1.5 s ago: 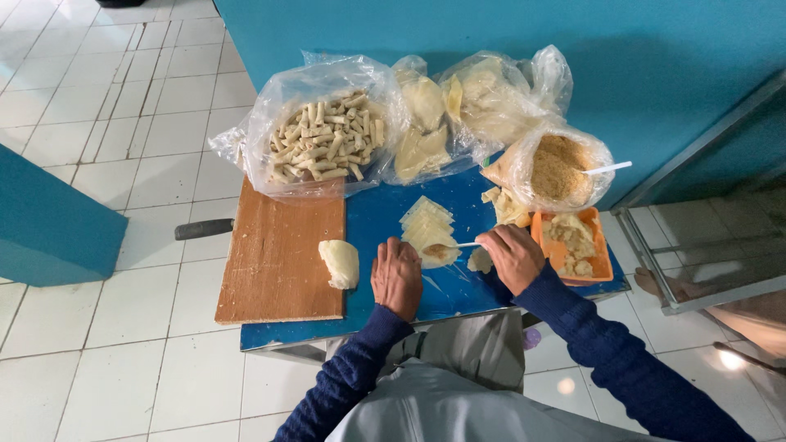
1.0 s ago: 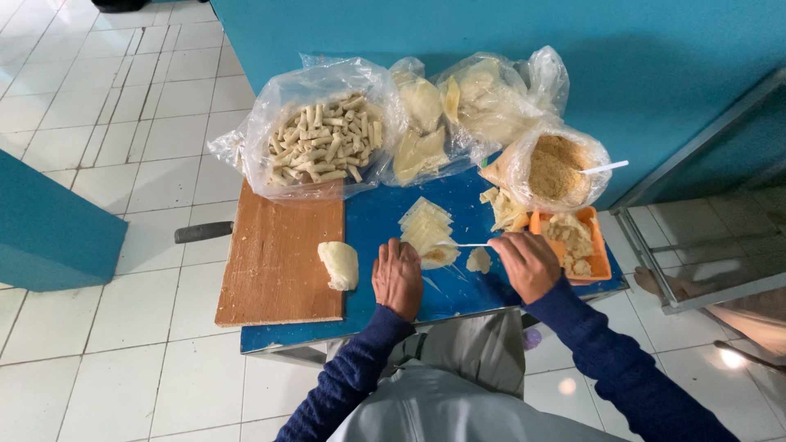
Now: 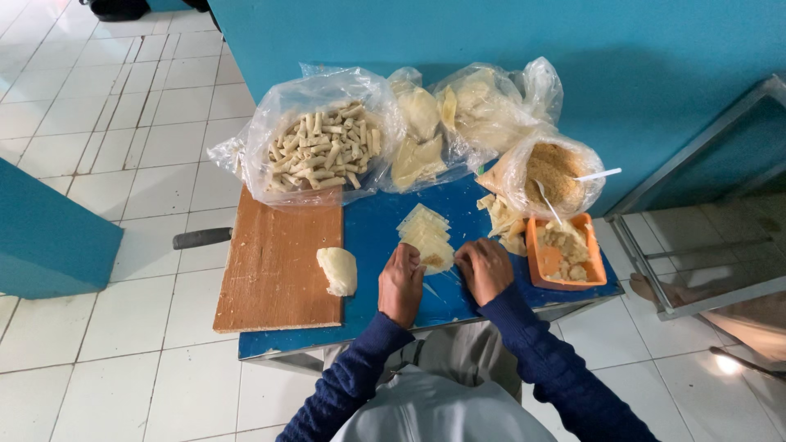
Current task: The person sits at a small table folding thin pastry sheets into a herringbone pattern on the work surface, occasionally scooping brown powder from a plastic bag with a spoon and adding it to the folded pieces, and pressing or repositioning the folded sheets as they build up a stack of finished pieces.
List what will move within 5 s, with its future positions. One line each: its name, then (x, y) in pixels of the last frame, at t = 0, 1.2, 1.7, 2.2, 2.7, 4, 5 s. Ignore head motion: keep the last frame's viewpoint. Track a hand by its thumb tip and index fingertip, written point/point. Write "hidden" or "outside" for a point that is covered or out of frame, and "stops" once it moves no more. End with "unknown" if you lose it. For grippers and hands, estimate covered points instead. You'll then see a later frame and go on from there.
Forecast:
thin pastry sheet: (432, 255) (430, 257) (431, 248) (429, 254) (430, 253) (432, 211) hidden
left hand: (422, 268)/(415, 256) (435, 278)/(427, 257) (423, 252)/(424, 252) (427, 260)/(426, 258) (425, 249)/(424, 251) (431, 286)/(432, 261) (426, 287)/(431, 262)
right hand: (458, 259)/(461, 257) (447, 262)/(446, 258) (440, 250)/(440, 246) (439, 262)/(435, 252) (436, 256)/(436, 249) (428, 209)/(425, 184) (564, 211)/(563, 201)

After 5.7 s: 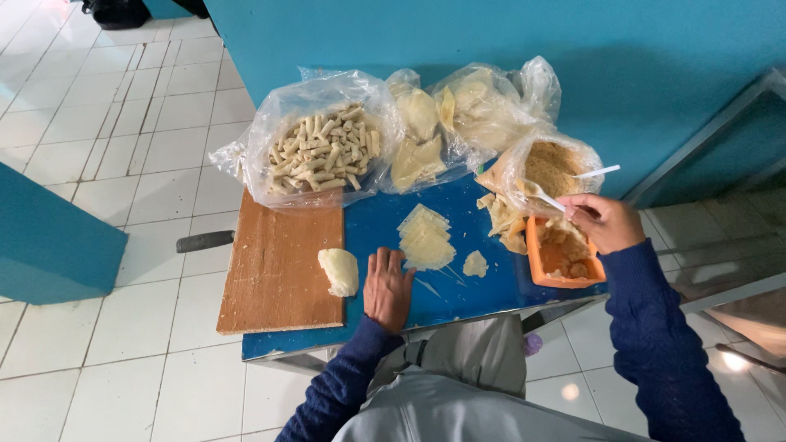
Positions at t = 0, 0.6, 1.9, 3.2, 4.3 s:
white plastic spoon: (544, 196) (452, 251) (540, 195) stops
left hand: (411, 272)/(402, 260) (411, 264)/(405, 263) (423, 261)/(422, 248) (426, 244)/(424, 245) (423, 246)/(423, 242)
right hand: (568, 211)/(563, 203) (473, 250)/(469, 247) (474, 254)/(463, 250) (440, 248)/(441, 241) (435, 251)/(436, 244)

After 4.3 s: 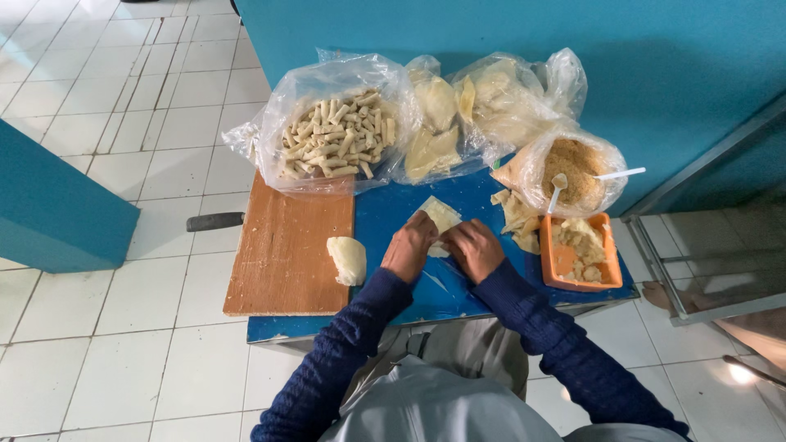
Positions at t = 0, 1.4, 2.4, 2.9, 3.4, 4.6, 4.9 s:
white plastic spoon: (555, 194) (555, 194) (566, 190) (572, 200) (566, 197) (500, 210) (575, 192)
thin pastry sheet: (438, 239) (444, 189) hidden hidden hidden hidden hidden
left hand: (432, 238)/(433, 235) (430, 268)/(439, 246) (427, 262)/(435, 245) (424, 252)/(412, 238) (424, 249)/(417, 240) (427, 243)/(425, 228) (432, 257)/(430, 234)
right hand: (444, 244)/(445, 237) (447, 186)/(442, 167) (567, 202)/(572, 198) (601, 216)/(595, 209) (599, 212)/(595, 204) (533, 230)/(530, 220) (596, 190)/(602, 177)

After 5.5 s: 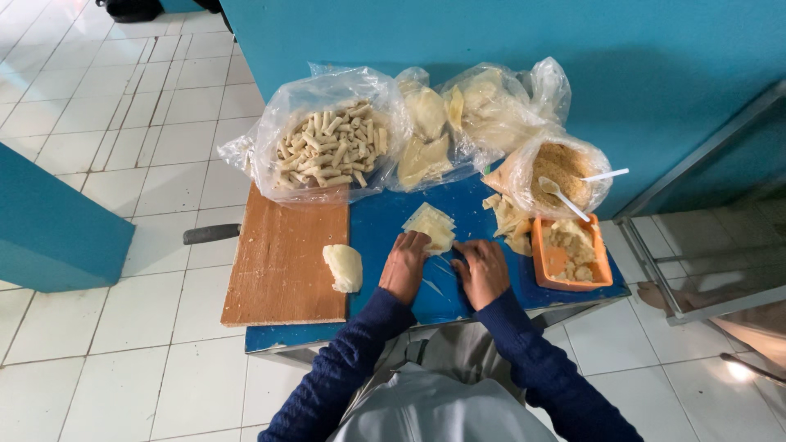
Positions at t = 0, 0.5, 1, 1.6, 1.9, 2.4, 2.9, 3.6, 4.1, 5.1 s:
thin pastry sheet: (434, 239) (433, 244) (432, 247) (433, 237) (435, 234) (430, 221) (405, 128) hidden hidden hidden
left hand: (426, 255)/(428, 242) (426, 250)/(429, 245) (426, 252)/(428, 244) (424, 239)/(426, 238) (418, 245)/(421, 236) (423, 264)/(430, 245) (422, 265)/(430, 246) (416, 264)/(425, 244) (416, 259)/(424, 244) (412, 243)/(409, 235)
right hand: (456, 261)/(457, 243) (442, 241)/(440, 239) (437, 248)/(438, 243) (446, 244)/(436, 235) (447, 249)/(435, 232) (439, 229)/(426, 200) (410, 132)/(402, 109) (576, 206)/(576, 199) (581, 207)/(578, 200) (477, 245)/(465, 236)

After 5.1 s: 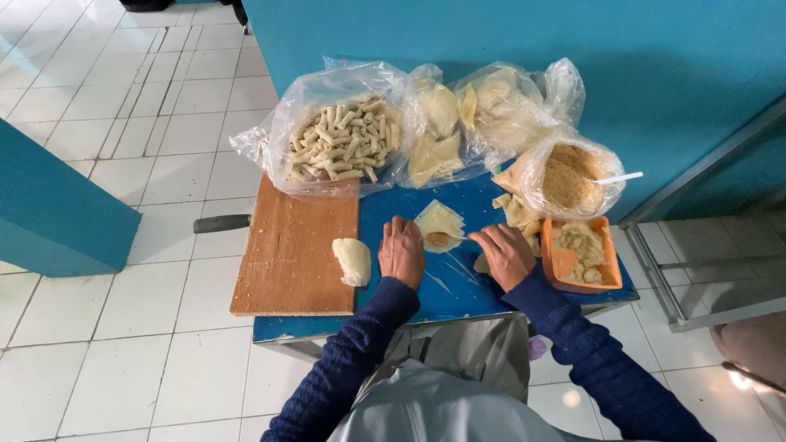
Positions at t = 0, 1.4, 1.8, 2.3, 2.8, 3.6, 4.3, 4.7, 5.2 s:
thin pastry sheet: (438, 235) (440, 234) (440, 234) (441, 235) (439, 237) (438, 236) (437, 239) (439, 232) (432, 219)
left hand: (419, 240)/(415, 232) (424, 240)/(423, 227) (424, 241)/(422, 227) (423, 238)/(424, 225) (435, 248)/(430, 230) (429, 229)/(434, 227) (431, 231)/(431, 228) (420, 232)/(424, 222) (429, 262)/(434, 238)
right hand: (483, 244)/(472, 235) (460, 237)/(464, 233) (458, 236)/(463, 232) (455, 234)/(458, 229) (450, 244)/(448, 237) (444, 232)/(443, 228) (437, 229)/(436, 225) (445, 236)/(439, 227) (453, 218)/(429, 196)

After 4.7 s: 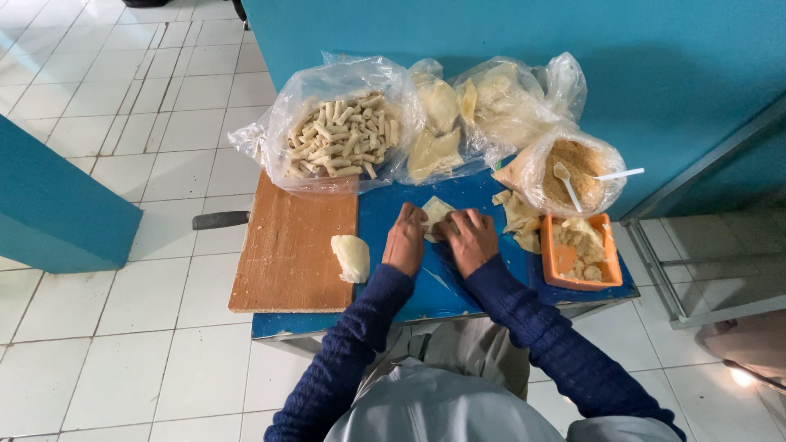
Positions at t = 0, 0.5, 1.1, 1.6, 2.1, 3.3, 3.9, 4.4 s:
thin pastry sheet: (438, 228) (432, 216) (435, 207) (403, 122) hidden hidden hidden hidden
stack of square pastry sheets: (436, 214) (436, 214) (436, 214) (436, 214) (436, 214) (456, 223) (432, 257) (419, 257)
left hand: (420, 228)/(424, 219) (429, 258)/(434, 235) (433, 256)/(438, 236) (431, 257)/(440, 236) (418, 233)/(419, 216) (452, 213)/(449, 207) (416, 259)/(413, 241) (473, 257)/(465, 243)
right hand: (445, 233)/(439, 223) (453, 215)/(429, 193) (437, 209)/(422, 178) (398, 111)/(385, 99) (602, 186)/(590, 173) (588, 204)/(586, 198) (601, 210)/(598, 200) (591, 216)/(587, 206)

